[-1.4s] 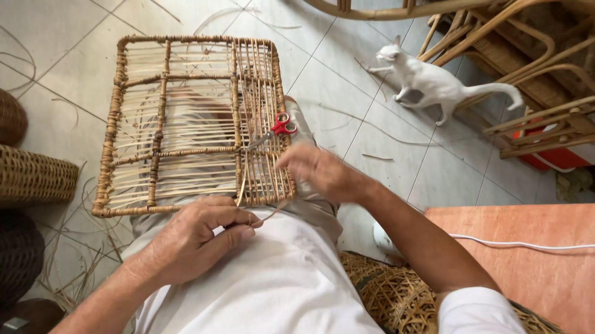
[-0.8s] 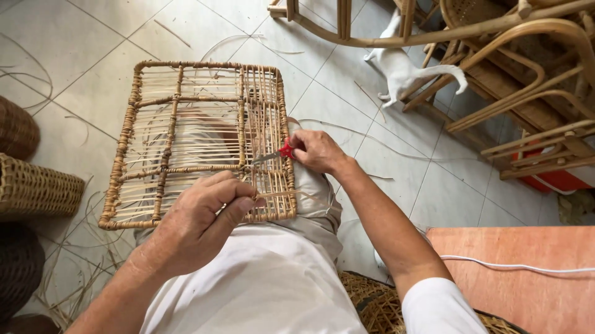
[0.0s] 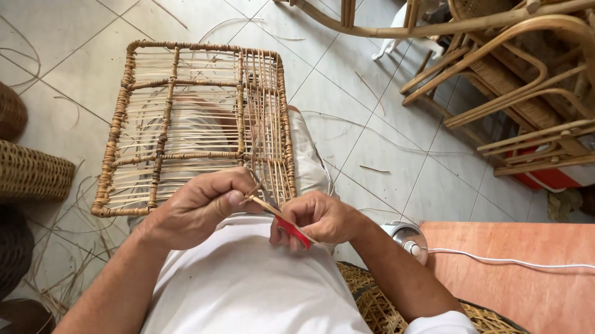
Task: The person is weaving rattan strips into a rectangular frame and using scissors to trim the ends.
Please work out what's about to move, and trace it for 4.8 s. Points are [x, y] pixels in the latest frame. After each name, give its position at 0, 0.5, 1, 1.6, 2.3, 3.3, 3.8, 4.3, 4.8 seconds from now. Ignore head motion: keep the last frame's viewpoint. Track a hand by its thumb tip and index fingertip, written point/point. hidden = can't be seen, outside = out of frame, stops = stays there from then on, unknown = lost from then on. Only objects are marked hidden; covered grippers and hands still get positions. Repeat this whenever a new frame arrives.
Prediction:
red-handled scissors: [282, 221] [287, 238] [282, 234] [335, 196] [283, 198] [301, 157] [310, 162] [370, 182] [330, 228]
thin rattan strip: [261, 203] [265, 222] [269, 232] [268, 183] [264, 198] [254, 258] [234, 245] [221, 205] [271, 146]
left hand: [241, 196]/[252, 208] [246, 211]/[250, 231] [250, 221]/[253, 244] [251, 192]/[265, 198] [260, 197]/[271, 200] [237, 266]/[242, 260] [208, 257]/[220, 253] [206, 218]/[212, 214] [260, 173]/[268, 159]
right hand: [294, 247]/[295, 242] [301, 271]/[283, 244] [298, 268]/[302, 237] [311, 203]/[327, 177] [282, 209]/[300, 198] [308, 170]/[318, 174] [316, 171]/[326, 172] [382, 195]/[390, 193] [341, 237]/[350, 238]

